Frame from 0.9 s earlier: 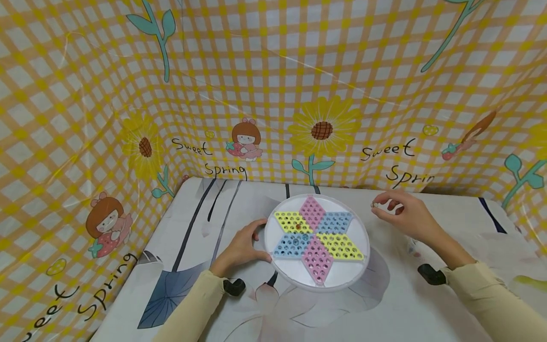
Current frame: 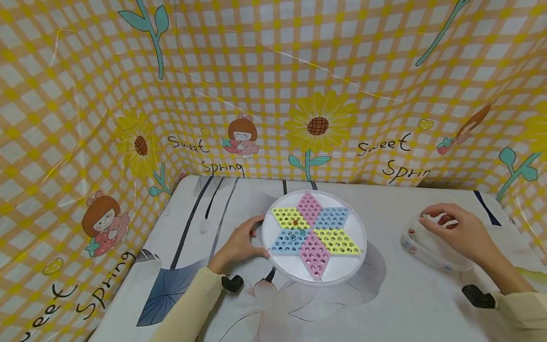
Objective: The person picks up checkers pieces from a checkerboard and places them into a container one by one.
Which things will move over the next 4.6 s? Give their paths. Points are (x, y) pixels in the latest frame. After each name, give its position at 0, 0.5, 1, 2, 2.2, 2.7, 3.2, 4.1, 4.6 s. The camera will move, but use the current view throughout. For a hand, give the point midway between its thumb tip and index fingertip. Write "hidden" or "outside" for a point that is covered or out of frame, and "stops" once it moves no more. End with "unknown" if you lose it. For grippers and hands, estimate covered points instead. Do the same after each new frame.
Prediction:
clear glass marble with brownish core: (421, 216) (424, 219) (422, 221) (417, 221) (425, 246) (425, 246) (425, 246) hidden hidden
right hand: (434, 217) (435, 220) (432, 221) (430, 220) (430, 218) (431, 218) (430, 215) (411, 202) (397, 200)

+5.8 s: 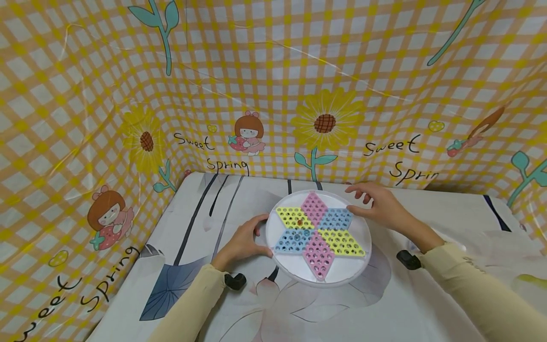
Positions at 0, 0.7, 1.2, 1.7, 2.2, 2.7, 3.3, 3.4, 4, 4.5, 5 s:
blue glass marble: (307, 233) (307, 233) (307, 233) (307, 233) (307, 233) (307, 231) (306, 231) (306, 231) (307, 230) (307, 223) (307, 217)
right hand: (360, 200) (335, 206) (327, 210) (322, 218) (319, 228) (320, 232) (320, 232) (320, 232) (320, 232) (321, 224) (323, 218)

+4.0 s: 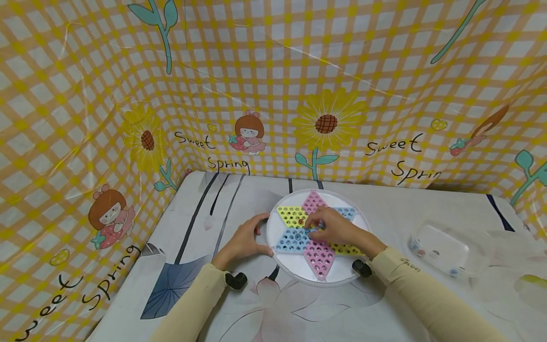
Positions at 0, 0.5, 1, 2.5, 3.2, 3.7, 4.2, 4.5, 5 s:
blue glass marble: (308, 230) (308, 223) (308, 216) (371, 208) (413, 214) (432, 218) (433, 219) stops
right hand: (321, 232) (322, 224) (323, 218) (383, 211) (426, 216) (445, 220) (446, 221) (443, 220) (441, 223)

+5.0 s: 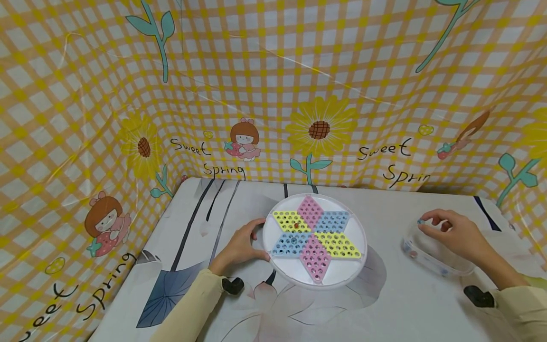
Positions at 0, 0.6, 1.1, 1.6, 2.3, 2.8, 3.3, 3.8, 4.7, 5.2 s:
blue glass marble: (421, 222) (420, 224) (418, 242) (418, 242) hidden hidden hidden hidden hidden hidden
right hand: (431, 223) (429, 224) (428, 222) (428, 221) (416, 213) (399, 206) (383, 203) (368, 200) (339, 206) (323, 209)

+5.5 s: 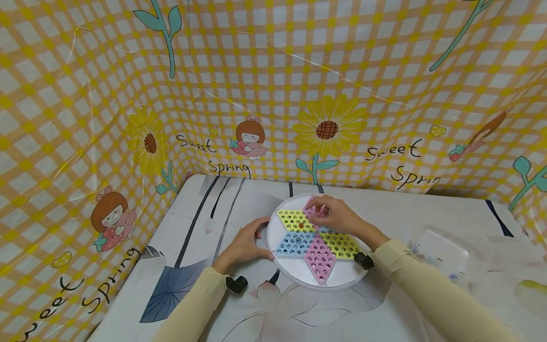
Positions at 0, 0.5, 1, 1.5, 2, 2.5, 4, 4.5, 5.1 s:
red glass marble: (302, 225) (302, 225) (301, 225) (302, 225) (302, 225) (302, 221) (324, 213) (356, 214) (392, 216)
right hand: (321, 214) (315, 220) (315, 227) (316, 227) (316, 227) (317, 222) (338, 215) (369, 216) (405, 219)

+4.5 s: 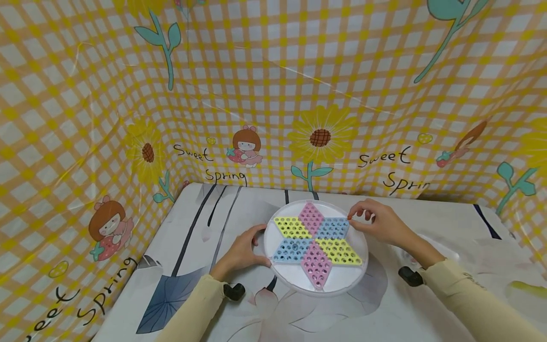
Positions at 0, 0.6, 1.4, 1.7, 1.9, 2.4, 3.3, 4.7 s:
red glass marble: (350, 219) (385, 220) (431, 231) (432, 233) (432, 233) (426, 233) (420, 234) (411, 243)
right hand: (362, 220) (397, 222) (442, 233) (444, 234) (443, 235) (437, 235) (429, 236) (426, 222)

